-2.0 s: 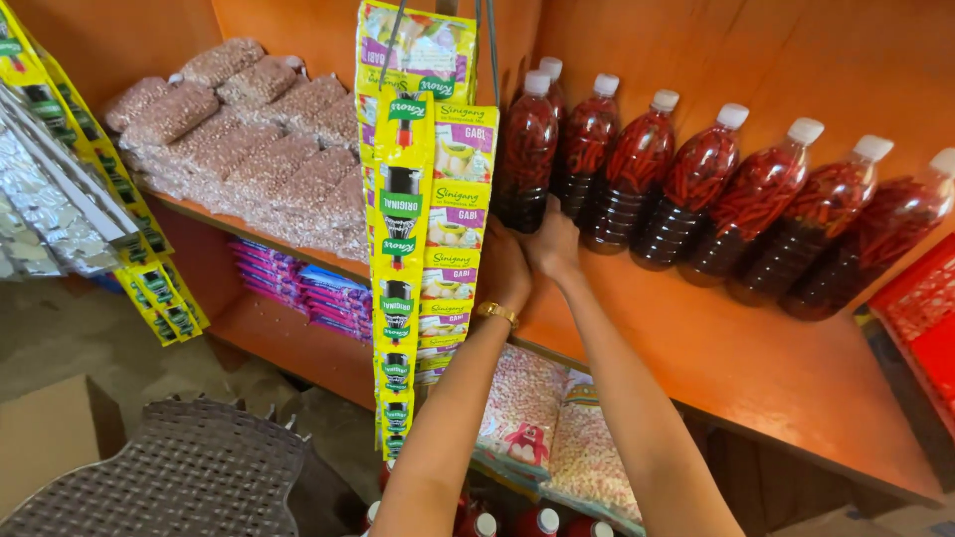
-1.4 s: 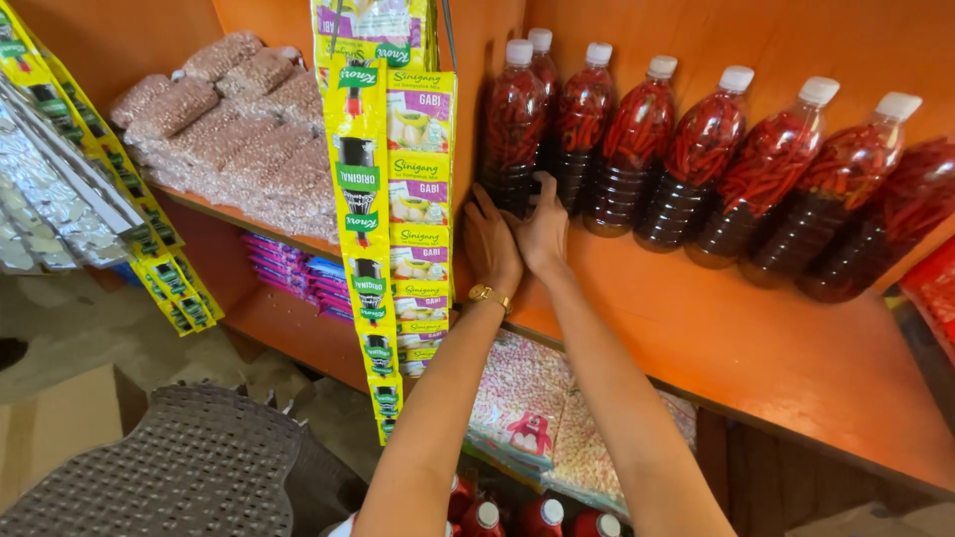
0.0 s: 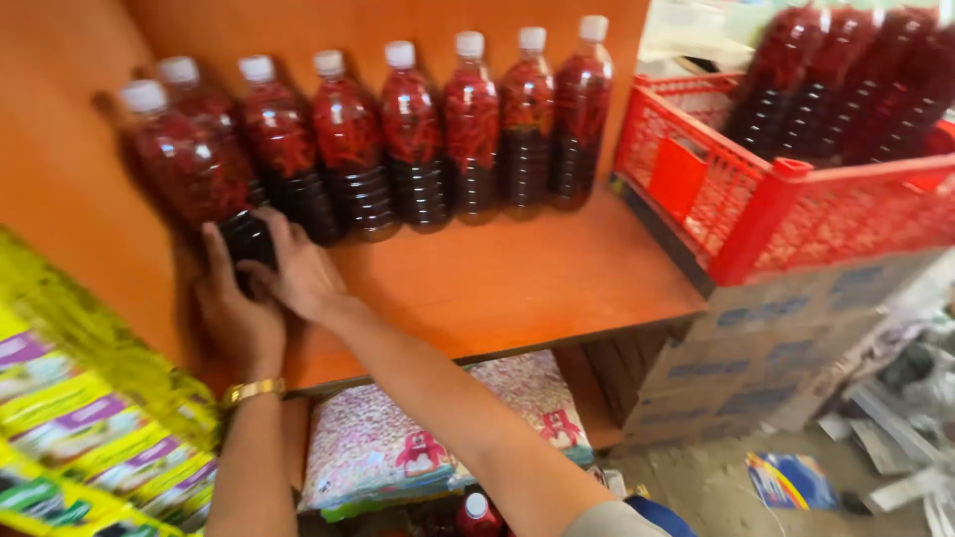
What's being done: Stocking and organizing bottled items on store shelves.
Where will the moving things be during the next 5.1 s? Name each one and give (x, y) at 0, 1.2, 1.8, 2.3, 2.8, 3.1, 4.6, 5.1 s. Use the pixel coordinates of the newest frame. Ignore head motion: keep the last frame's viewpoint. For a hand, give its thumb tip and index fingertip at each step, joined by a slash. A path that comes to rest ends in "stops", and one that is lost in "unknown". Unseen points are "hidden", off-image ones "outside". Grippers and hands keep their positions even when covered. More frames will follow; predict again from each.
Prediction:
bottle of chili vinegar: (201, 186) (284, 244) stops
left hand: (256, 274)/(206, 225) (263, 305)/(232, 275) (759, 83)/(746, 99) (776, 148)/(761, 141) (764, 162)/(754, 150) (779, 166)/(762, 143) (770, 118)/(707, 83) (765, 116)/(702, 79)
right hand: (246, 262)/(265, 203) (466, 266)/(443, 237) (816, 53)/(840, 32) (773, 51)/(791, 47) (766, 49)/(819, 6) (752, 71)/(816, 13) unknown

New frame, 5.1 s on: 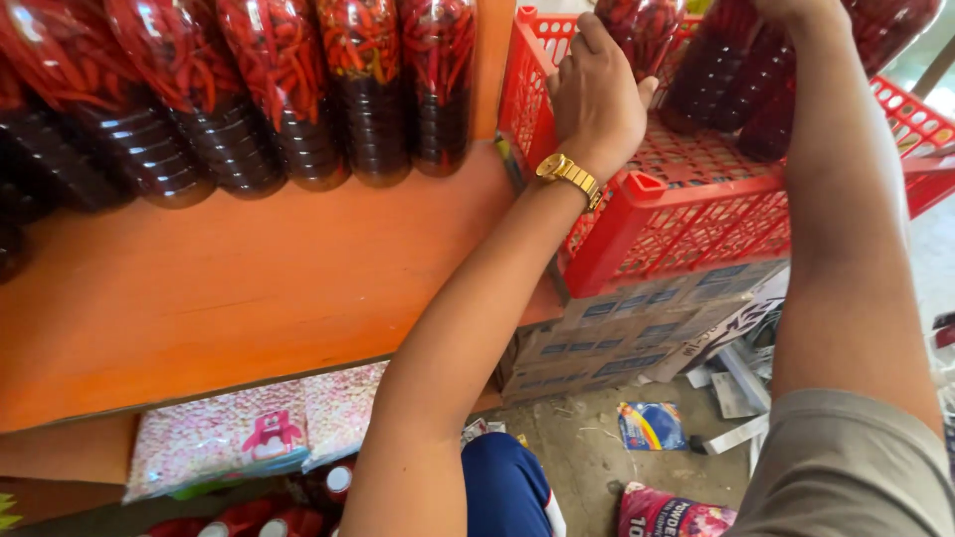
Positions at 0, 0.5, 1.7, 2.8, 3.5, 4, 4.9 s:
bottle of chili vinegar: (634, 52) (651, 41) (645, 38) (646, 29) (654, 42) (642, 31) (646, 34)
bottle of chili vinegar: (758, 72) (758, 72) (758, 72) (786, 42) (783, 54) (785, 45) (785, 93)
bottle of chili vinegar: (776, 116) (776, 116) (824, 75) (747, 27) stops
left hand: (651, 79)/(583, 14) (655, 78)/(591, 12) (654, 86)/(595, 27) (655, 79)/(594, 21) (658, 89)/(606, 33) (653, 82)/(598, 27) (664, 68)/(598, 23)

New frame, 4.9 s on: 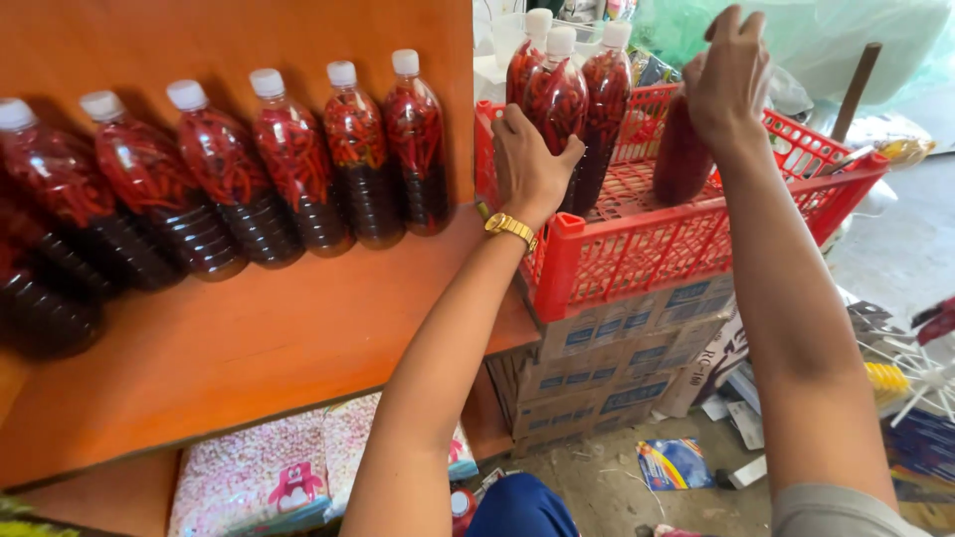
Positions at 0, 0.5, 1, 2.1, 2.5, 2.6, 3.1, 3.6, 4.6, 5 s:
bottle of chili vinegar: (686, 142) (647, 157) (649, 141) (180, 379) (132, 358) (145, 356) (136, 299) (82, 241) (53, 237) (37, 227)
left hand: (576, 137)/(520, 113) (652, 195)/(607, 142) (642, 208)/(612, 176) (256, 484)/(71, 383) (205, 430)/(69, 360) (211, 434)/(89, 370) (173, 407)/(111, 368) (143, 346)/(86, 332) (103, 344)/(3, 322) (104, 344)/(23, 307)
right hand: (707, 61)/(723, 29) (638, 104)/(676, 61) (623, 196)/(632, 154) (126, 474)/(145, 359) (79, 423)/(104, 325) (102, 427)/(122, 332) (157, 408)/(185, 347) (95, 352)/(127, 281) (106, 324)/(128, 251) (103, 325)/(133, 269)

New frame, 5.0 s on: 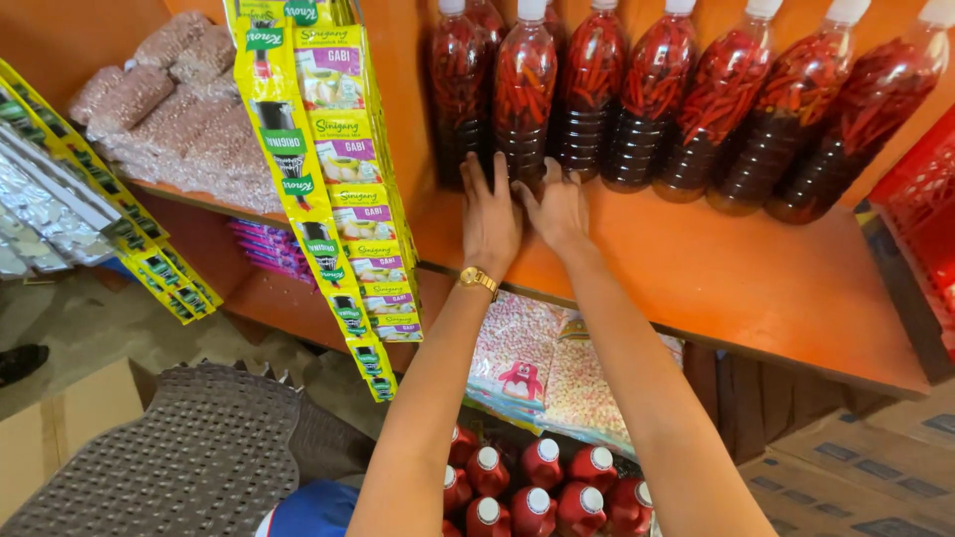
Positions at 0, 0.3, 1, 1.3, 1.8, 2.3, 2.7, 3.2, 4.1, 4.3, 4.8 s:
bottle of chili vinegar: (524, 97) (527, 98) (521, 104) (523, 111) (530, 98) (526, 116) stops
left hand: (514, 203)/(495, 152) (518, 205)/(516, 153) (511, 206)/(510, 156) (507, 208)/(512, 157) (522, 207)/(521, 159) (564, 207)/(576, 175) (779, 185)/(798, 173) outside outside outside outside
right hand: (519, 188)/(552, 155) (525, 199)/(553, 155) (523, 198)/(548, 159) (523, 200)/(548, 163) (537, 197)/(554, 173) (715, 183)/(723, 138) outside outside outside outside outside

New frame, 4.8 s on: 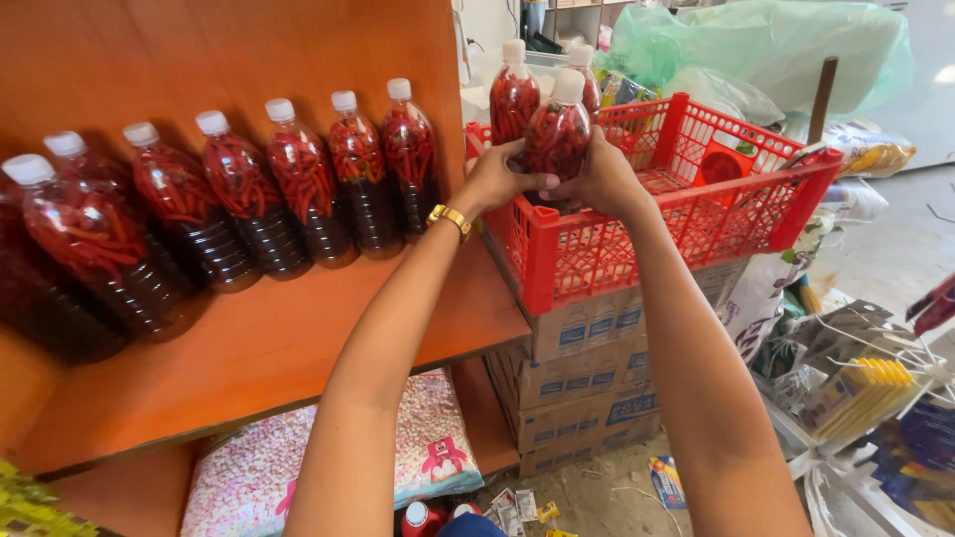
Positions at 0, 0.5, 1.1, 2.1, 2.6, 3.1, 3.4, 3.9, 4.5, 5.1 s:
bottle of chili vinegar: (557, 139) (569, 124) (360, 184) (123, 321) (154, 288) (139, 244) (134, 237) (135, 239) (124, 237) (117, 242)
left hand: (556, 188)/(544, 152) (557, 169)/(539, 73) (358, 263)/(266, 102) (114, 361)/(34, 297) (172, 377)/(145, 336) (161, 328)/(130, 304) (146, 324)/(123, 299) (146, 330)/(119, 303) (147, 332)/(109, 304) (108, 346)/(38, 321)
right hand: (543, 196)/(575, 138) (549, 168)/(605, 89) (348, 258)/(411, 118) (131, 402)/(169, 311) (169, 403)/(207, 339) (164, 347)/(201, 298) (165, 331)/(199, 286) (173, 331)/(205, 264) (161, 324)/(180, 250) (182, 334)/(183, 260)

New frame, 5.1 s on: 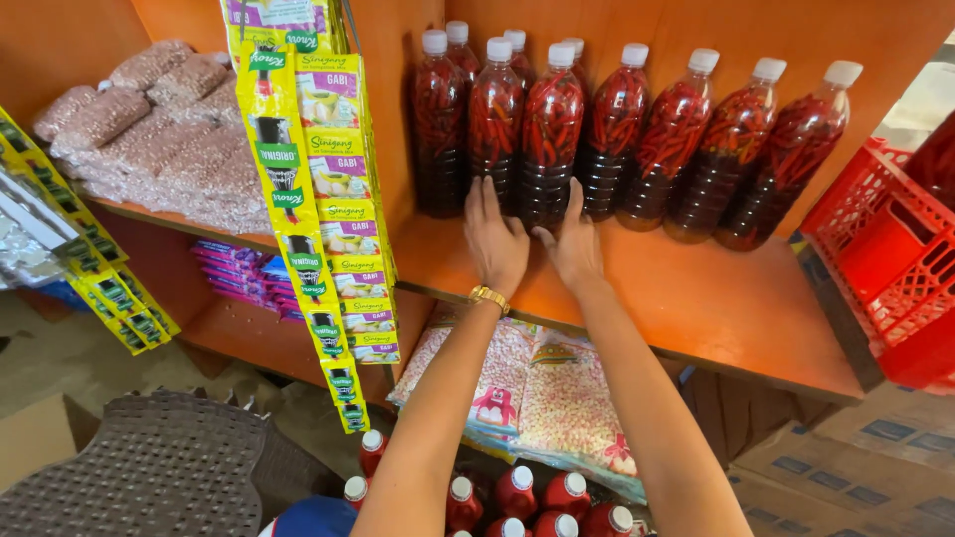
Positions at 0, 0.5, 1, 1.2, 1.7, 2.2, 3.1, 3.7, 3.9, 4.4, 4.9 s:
left hand: (507, 216)/(485, 178) (511, 224)/(486, 176) (529, 229)/(490, 175) (533, 231)/(490, 178) stops

